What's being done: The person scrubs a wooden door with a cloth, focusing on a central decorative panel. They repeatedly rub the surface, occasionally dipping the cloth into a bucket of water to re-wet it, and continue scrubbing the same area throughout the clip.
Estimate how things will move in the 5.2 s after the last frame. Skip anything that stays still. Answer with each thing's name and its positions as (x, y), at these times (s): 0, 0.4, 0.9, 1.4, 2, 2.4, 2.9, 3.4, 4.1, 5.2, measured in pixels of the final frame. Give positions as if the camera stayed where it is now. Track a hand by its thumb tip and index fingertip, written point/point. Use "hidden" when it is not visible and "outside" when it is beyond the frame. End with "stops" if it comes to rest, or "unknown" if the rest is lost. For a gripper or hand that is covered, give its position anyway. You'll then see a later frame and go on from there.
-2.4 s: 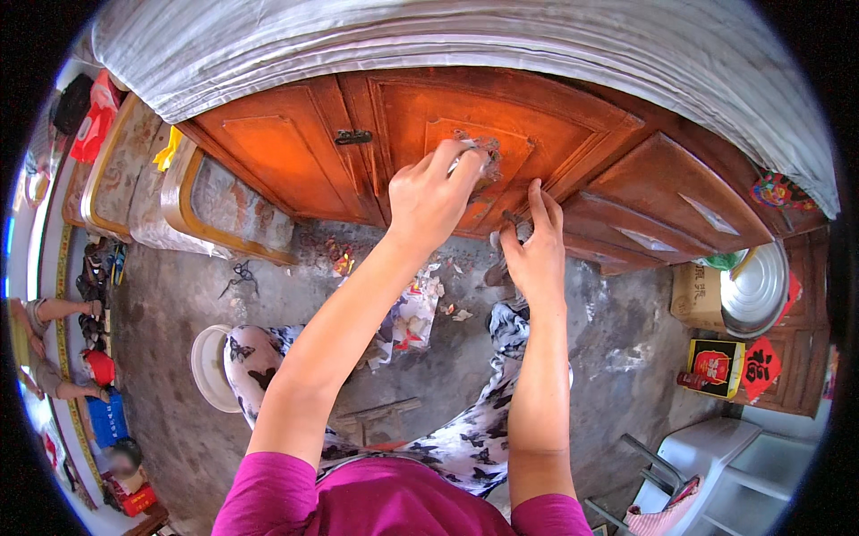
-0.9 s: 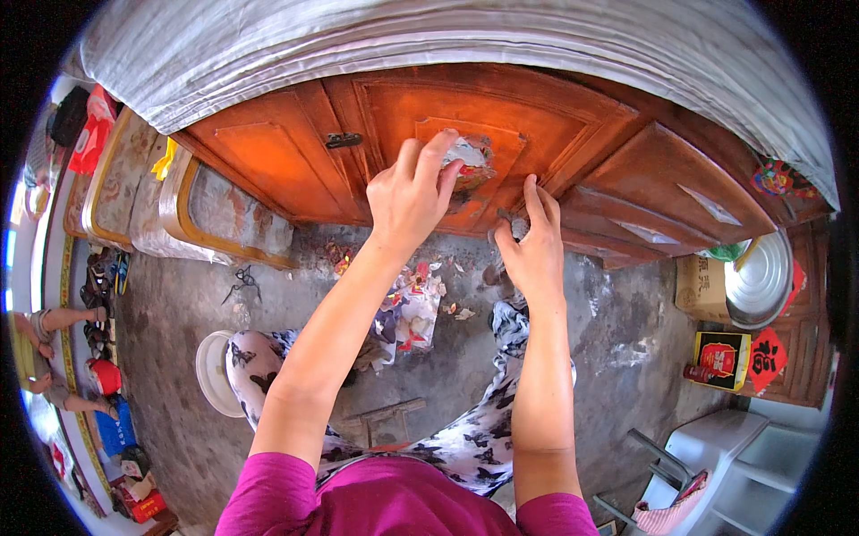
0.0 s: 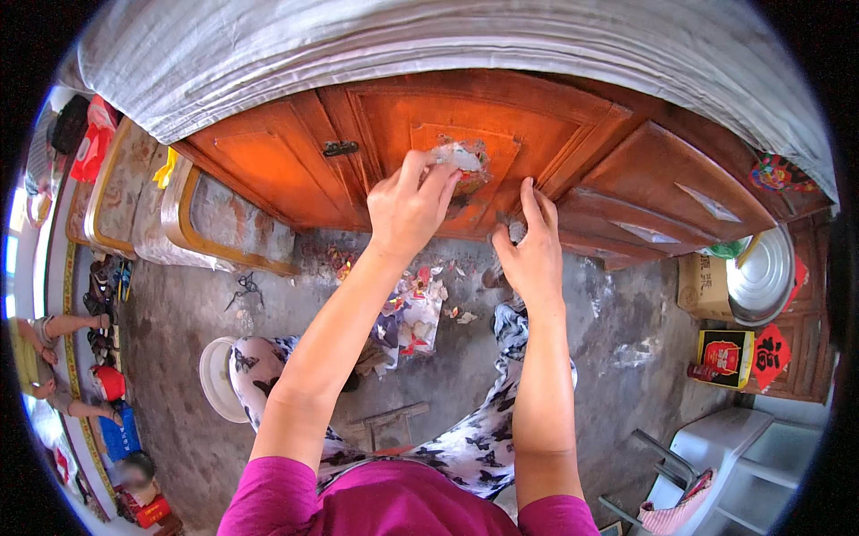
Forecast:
grey cloth rag: (499, 261) (507, 237) (490, 221) (487, 221) (504, 202) (468, 228) (450, 298) (477, 231) (470, 221) (455, 249)
left hand: (450, 176)/(448, 156) (455, 195)/(451, 177) (406, 163)/(430, 129) (403, 171)/(434, 132) (376, 161)/(383, 120) (356, 162)/(383, 122) (356, 156)/(379, 119) (361, 154)/(359, 115) (364, 158)/(361, 115) (369, 159)/(363, 118)
right hand: (503, 226)/(530, 181) (501, 227)/(529, 181) (481, 214)/(497, 181) (476, 212)/(492, 190) (490, 189)/(498, 188) (459, 225)/(463, 221) (438, 264)/(443, 254) (467, 221)/(486, 191) (466, 208)/(490, 179) (472, 209)/(491, 181)

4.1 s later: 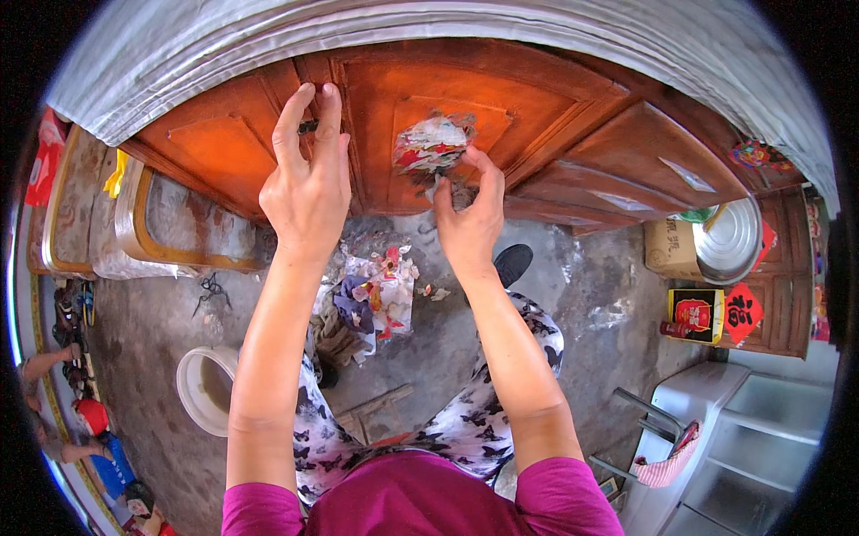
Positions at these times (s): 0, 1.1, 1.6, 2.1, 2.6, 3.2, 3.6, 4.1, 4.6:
grey cloth rag: (450, 198) (435, 228) (439, 233) (448, 207) (407, 248) (415, 205) (418, 222) (414, 220) (412, 211)
right hand: (444, 185)/(469, 153) (450, 186)/(471, 156) (460, 170)/(470, 163) (466, 155)/(474, 158) (396, 244)/(403, 242) (446, 169)/(467, 153) (436, 172)/(458, 152) (435, 181)/(450, 157) (446, 162)/(454, 153)

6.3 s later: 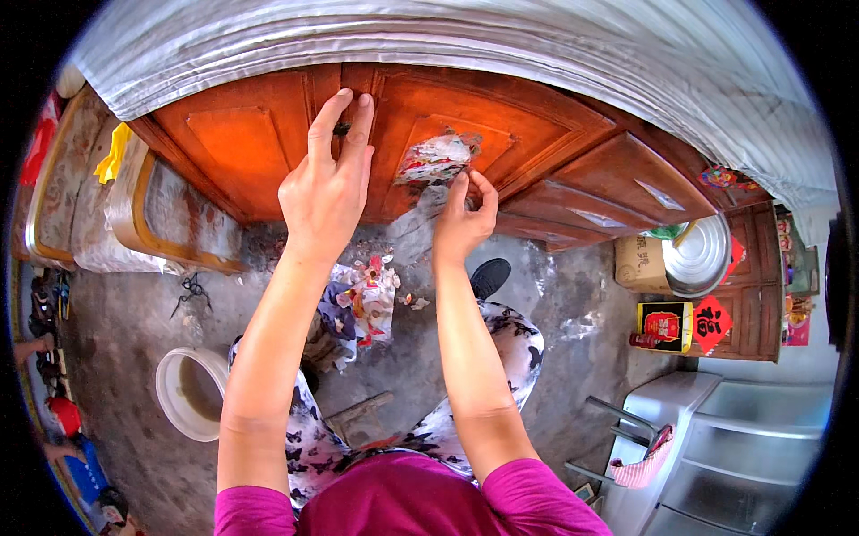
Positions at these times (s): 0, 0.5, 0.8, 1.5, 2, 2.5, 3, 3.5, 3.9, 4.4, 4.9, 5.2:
grey cloth rag: (419, 225) (437, 218) (429, 224) (461, 180) (473, 213) (473, 213) (484, 217) (477, 213) (471, 211) (482, 210) (469, 215) (469, 213)
steel wool scrubber: hidden hidden hidden hidden (362, 194) (180, 375) (201, 390) (217, 402) (183, 403) (222, 400) (210, 419) (194, 399)
left hand: (361, 149)/(368, 102) (359, 151)/(367, 103) (357, 152)/(367, 104) (367, 153)/(375, 104) (350, 136)/(347, 133) (177, 371)/(174, 368) (232, 395)/(228, 389) (217, 397)/(215, 389) (189, 395)/(187, 396) (218, 400)/(211, 386) (216, 426)/(214, 409) (202, 403)/(184, 386)
right hand: (460, 176)/(470, 176) (466, 173)/(478, 174) (460, 173)/(467, 173) (455, 179)/(483, 170) (498, 189)/(511, 184) (495, 183)/(512, 182) (515, 180)/(532, 180) (509, 177)/(525, 176) (498, 176)/(517, 173) (506, 174)/(523, 170) (497, 182)/(517, 178) (493, 178)/(507, 177)

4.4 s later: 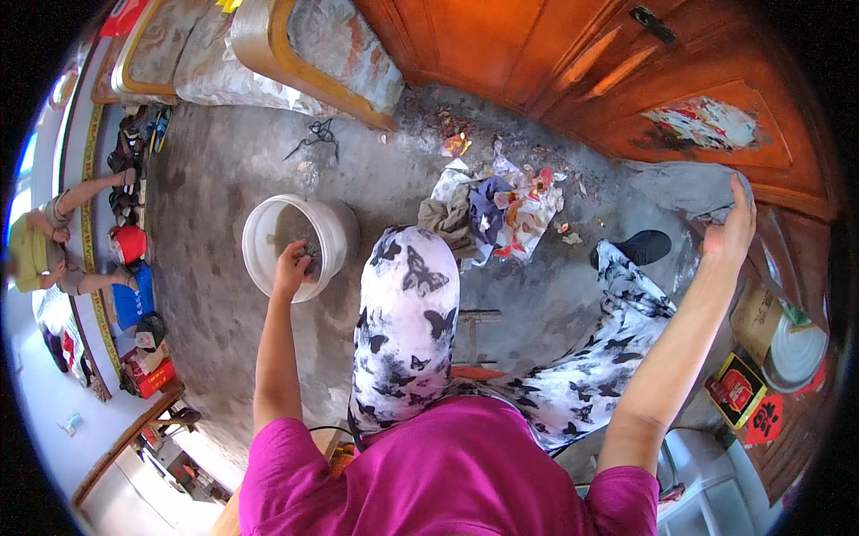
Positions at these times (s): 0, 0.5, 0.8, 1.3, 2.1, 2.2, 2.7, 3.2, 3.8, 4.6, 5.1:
grey cloth rag: (687, 186) (675, 184) (683, 184) (685, 179) (692, 178) (687, 172) (627, 139) (627, 143) (632, 145) (684, 194) (699, 202)
steel wool scrubber: (309, 259) (288, 276) (278, 254) (729, 128) (714, 121) (718, 126) (711, 118) (711, 119) (641, 120) (669, 122) (646, 112)
left hand: (304, 258)/(302, 241) (291, 284)/(296, 266) (286, 261)/(271, 238) (698, 138)/(731, 148) (691, 124)/(717, 132) (696, 117)/(724, 128) (682, 116)/(717, 126) (687, 111)/(717, 131) (626, 124)/(644, 126) (647, 126)/(668, 131) (631, 125)/(635, 114)
right hand: (730, 170)/(737, 172) (719, 171)/(729, 177) (721, 166)/(727, 171) (712, 162)/(718, 166) (713, 159)/(715, 161) (709, 158)/(710, 159) (639, 139)/(628, 141) (643, 145)/(634, 139) (644, 147)/(635, 141) (700, 196)/(692, 186) (717, 210)/(710, 197)

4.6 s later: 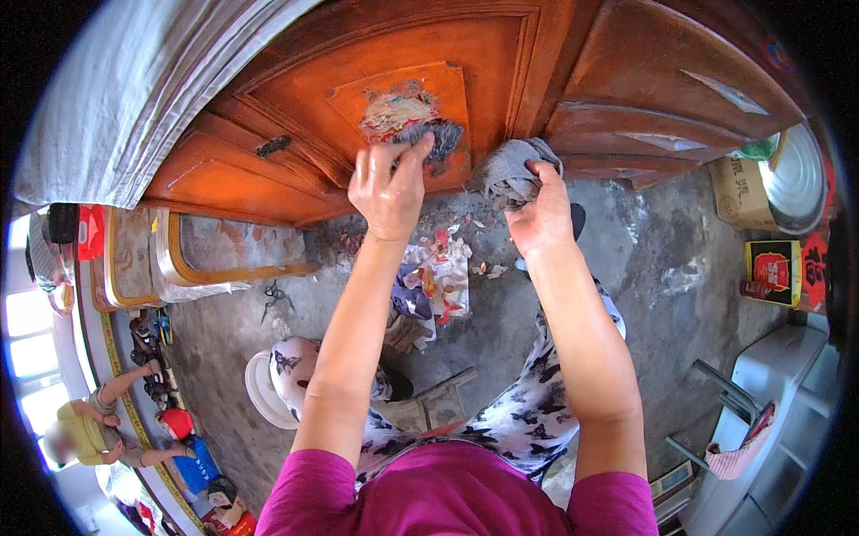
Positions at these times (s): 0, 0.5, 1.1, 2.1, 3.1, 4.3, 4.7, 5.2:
grey cloth rag: (518, 172) (531, 166) (549, 167) (553, 166) stops
steel wool scrubber: (432, 138) (424, 143) (456, 143) (465, 160) (461, 163) (466, 181) (454, 171) (465, 160)
left hand: (420, 159)/(433, 148) (423, 164)/(414, 156) (451, 161)/(445, 152) (465, 172)/(454, 169) (459, 169)/(453, 172) (457, 176)/(457, 177) (449, 172)/(450, 175) (457, 157)/(459, 160)
right hand: (532, 159)/(523, 155) (553, 156)/(543, 150) (568, 159)/(557, 153) (576, 161)/(566, 154) stops

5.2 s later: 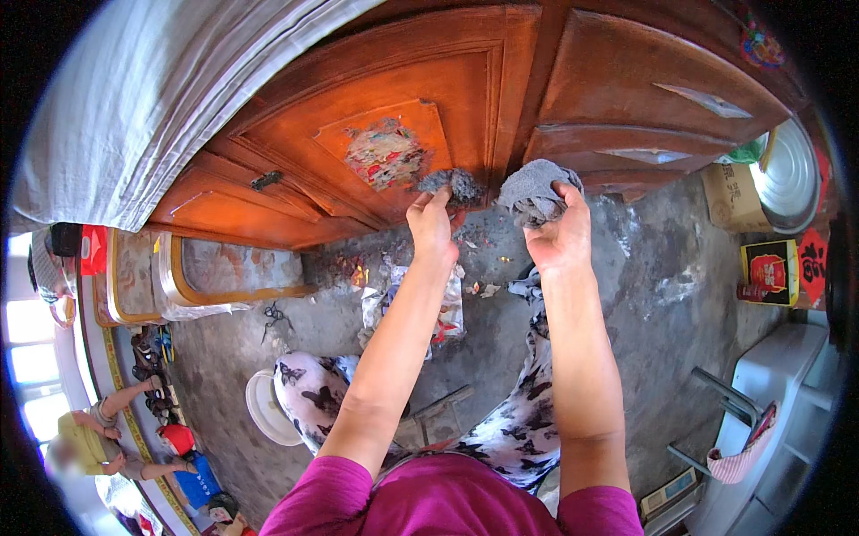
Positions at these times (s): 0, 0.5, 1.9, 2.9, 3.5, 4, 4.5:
grey cloth rag: (538, 192) (538, 187) (527, 190) (526, 188) (523, 194) (520, 192) (512, 192)
steel wool scrubber: (451, 185) (444, 174) (417, 182) (410, 187) (409, 181) (406, 189) (413, 206)
left hand: (443, 182)/(446, 185) (431, 178)/(435, 178) (413, 185)/(414, 193) (399, 191)/(399, 199) (403, 187)/(405, 191) (400, 194)/(403, 194) (401, 206)/(407, 205)
right hand: (558, 182)/(548, 175) (551, 176)/(543, 171) (544, 179)/(534, 174) (542, 177)/(533, 171) (543, 180)/(532, 174) (541, 182)/(532, 175) (534, 182)/(526, 176)

